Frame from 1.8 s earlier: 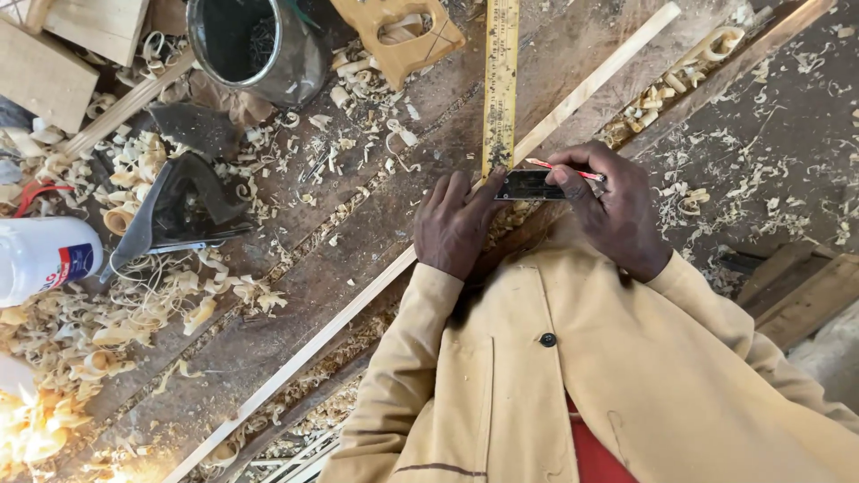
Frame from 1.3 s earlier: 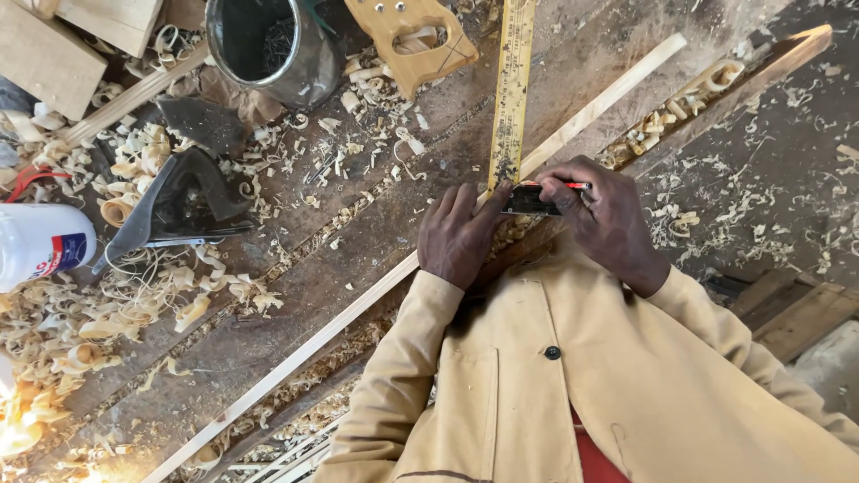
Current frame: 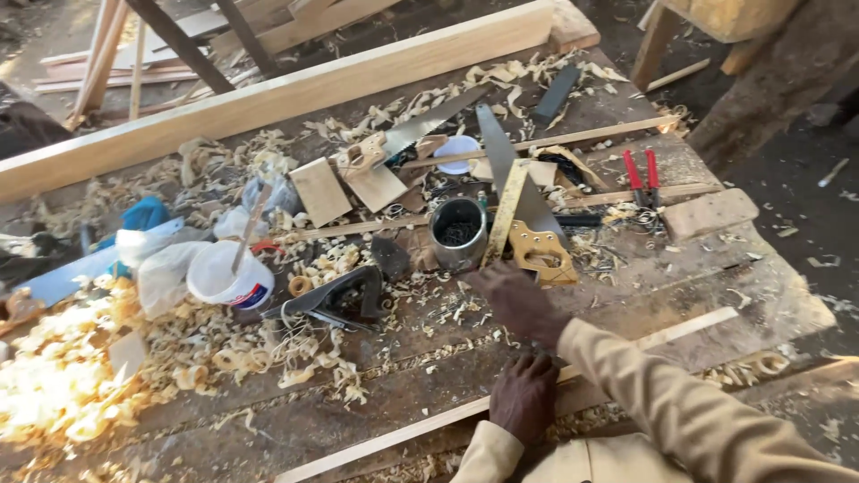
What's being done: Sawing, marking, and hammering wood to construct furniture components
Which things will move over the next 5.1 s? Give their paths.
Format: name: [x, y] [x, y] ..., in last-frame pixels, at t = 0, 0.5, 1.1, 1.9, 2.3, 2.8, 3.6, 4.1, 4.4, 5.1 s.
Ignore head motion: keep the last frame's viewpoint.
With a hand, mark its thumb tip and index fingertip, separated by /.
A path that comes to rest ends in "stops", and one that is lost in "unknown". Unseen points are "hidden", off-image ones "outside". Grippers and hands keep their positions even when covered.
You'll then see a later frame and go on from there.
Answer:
try square with yellow blade: [506, 215] [511, 210] [503, 223] [386, 271] stops
red pencil: [521, 307] [467, 319] stops
long pale wooden strip: [443, 420] [460, 415] [442, 426] [464, 417] [507, 372] [779, 211] [753, 226] [468, 361] [479, 353] [481, 355]
hand saw with yellow handle: [526, 201] [526, 201] [526, 201] [524, 216] [710, 240] outside [853, 318] [846, 290] [849, 290] [826, 198]
left hand: [550, 392]/[559, 374] [548, 389]/[553, 379] [550, 394]/[553, 384] [556, 390]/[568, 371] [631, 324]/[640, 313] [720, 245]/[715, 228] [727, 237]/[767, 203] [718, 227]/[768, 202] [726, 223]/[767, 203] [724, 244]/[749, 189]
right hand: [482, 291]/[460, 277] [563, 283]/[548, 241] [510, 283]/[504, 268] [532, 295]/[534, 266] [751, 303]/[770, 274] outside outside outside outside outside/[858, 232]

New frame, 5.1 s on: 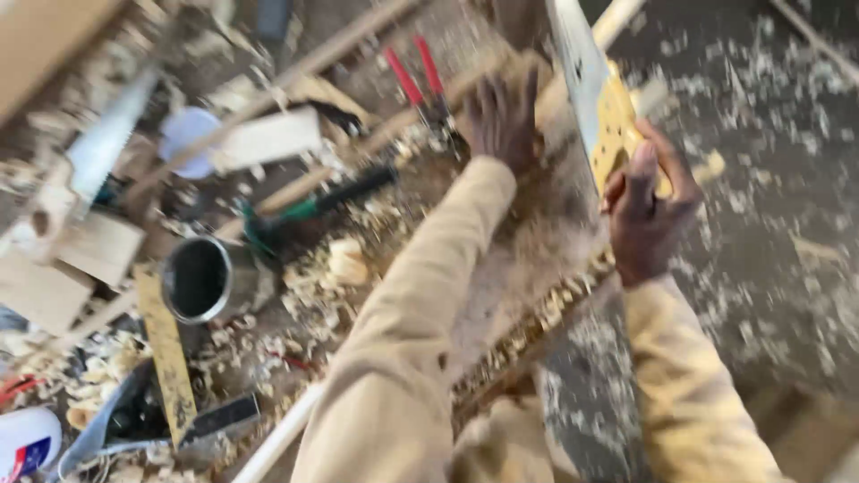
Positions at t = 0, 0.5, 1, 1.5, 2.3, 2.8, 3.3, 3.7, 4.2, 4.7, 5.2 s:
long pale wooden strip: [306, 402] [309, 393] [310, 385] [319, 376] [310, 385] [305, 385] [312, 358] [328, 356] [322, 356] [314, 349] [314, 345]
hand saw with yellow handle: [591, 81] [610, 252] [595, 201] [574, 112] [598, 273] [588, 213] [573, 96] [572, 86] [583, 193] [577, 278] [572, 178]
left hand: [535, 134]/[532, 65] [526, 136]/[508, 84] [515, 127]/[509, 85] [526, 139]/[508, 89] [503, 128]/[499, 85] [517, 130]/[509, 88] [519, 129]/[505, 84] [517, 132]/[510, 93] [508, 123]/[505, 88] [499, 122]/[501, 82] [514, 126]/[507, 86]
right hand: [644, 150]/[631, 124] [650, 411]/[650, 361] [625, 318]/[628, 300] [600, 205]/[607, 184] [651, 396]/[637, 364] [611, 319]/[623, 301] [606, 211]/[611, 177] [609, 179]/[606, 151] [611, 288]/[622, 274] [629, 400]/[626, 382] [595, 292]/[605, 277]

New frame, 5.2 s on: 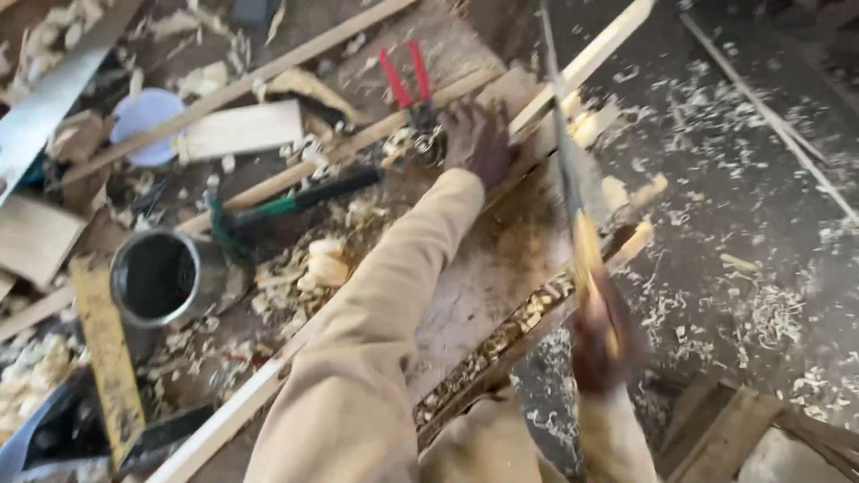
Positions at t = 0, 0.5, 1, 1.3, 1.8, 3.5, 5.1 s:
long pale wooden strip: [289, 356] [259, 393] [624, 227] [567, 282] [544, 321] [583, 240] [572, 254]
hand saw with yellow handle: [572, 188] [567, 94] [653, 242] [648, 247] [621, 237] [599, 250] [600, 439]
left hand: [501, 135]/[496, 96] [514, 154]/[501, 125] [587, 253]/[598, 216] [537, 327]/[546, 276] [515, 371]/[519, 327] [577, 265]/[564, 236] [567, 254]/[562, 250]
right hand: [589, 299]/[600, 284] [596, 191]/[597, 160] [687, 356]/[685, 322] [701, 367]/[698, 334] [664, 374]/[648, 351] [636, 399]/[631, 351] outside

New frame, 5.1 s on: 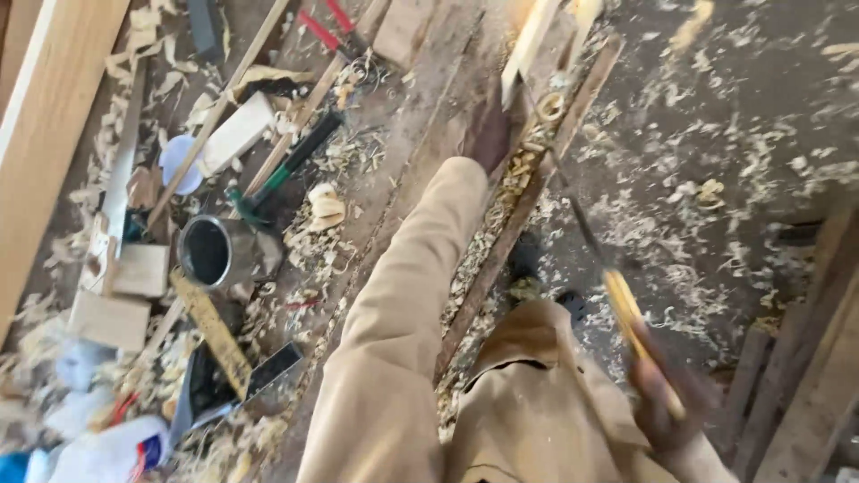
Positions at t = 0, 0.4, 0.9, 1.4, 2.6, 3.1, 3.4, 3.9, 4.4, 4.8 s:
long pale wooden strip: [510, 87] [506, 79] [514, 68] [359, 377] outside [161, 390] [428, 403] [351, 414] [304, 465] [338, 394]
hand saw with yellow handle: [593, 241] [574, 197] [568, 128] [385, 111] [262, 145] stops
left hand: [498, 86]/[506, 91] [503, 99]/[499, 88] [511, 112]/[500, 87] [417, 241]/[398, 224] outside [320, 448]/[313, 444] [450, 347]/[417, 331] [403, 355]/[348, 340] [304, 394]/[312, 399] [270, 382]/[271, 378]
right hand: [647, 352]/[636, 326] [616, 316]/[612, 287] [610, 250]/[600, 213] [389, 202]/[371, 182] unknown

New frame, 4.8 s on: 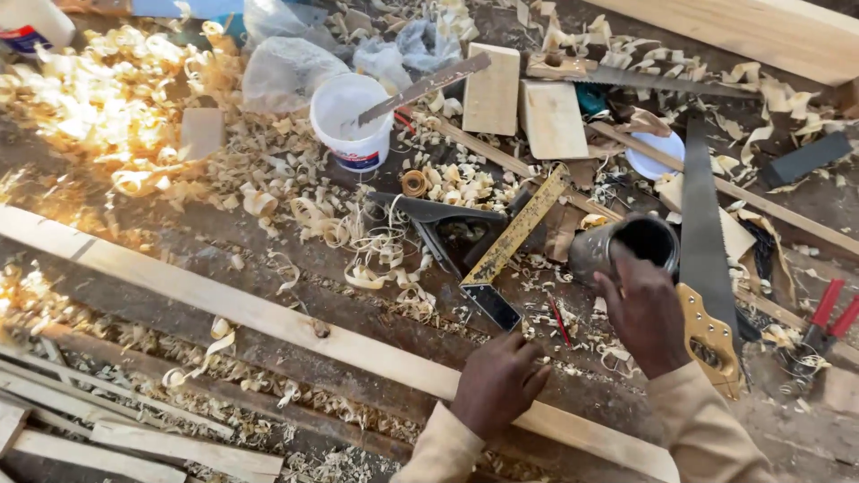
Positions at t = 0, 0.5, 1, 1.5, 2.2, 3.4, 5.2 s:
flat wooden block: [491, 89] [491, 89] [491, 89] [491, 89] [471, 79] [463, 82] [463, 82]
flat wooden block: [553, 119] [553, 119] [550, 107] [547, 114] [499, 122] stops
thin wooden stick: [738, 192] [738, 192] [738, 192] [736, 177] [748, 177] [654, 186] [654, 186]
crumpled brown paper wrapper: [644, 123] [644, 123] [637, 131] [628, 145] [617, 157] [639, 168] [639, 168]
left hand: [553, 366]/[544, 356] [595, 190]/[609, 159] [586, 157]/[587, 154] [574, 168]/[579, 170] [579, 140]/[575, 140] [594, 180]/[574, 150] [508, 312]/[522, 323]
right hand: [598, 275]/[607, 246] [660, 242]/[665, 236] [609, 186]/[606, 160] [613, 185]/[610, 176] [596, 184]/[598, 184] [681, 201]/[674, 213] unknown

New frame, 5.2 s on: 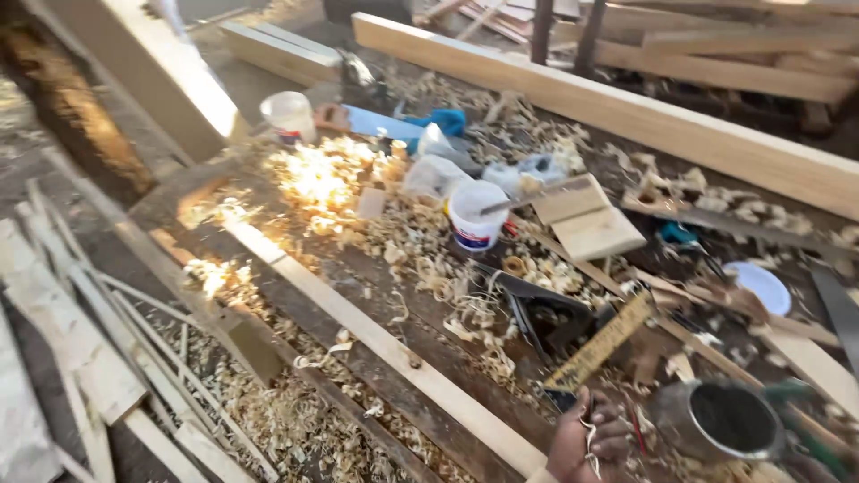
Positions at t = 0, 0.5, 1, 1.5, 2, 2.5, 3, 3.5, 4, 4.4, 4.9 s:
long pale wooden strip: [450, 397] [450, 397] [450, 397] outside outside outside stops

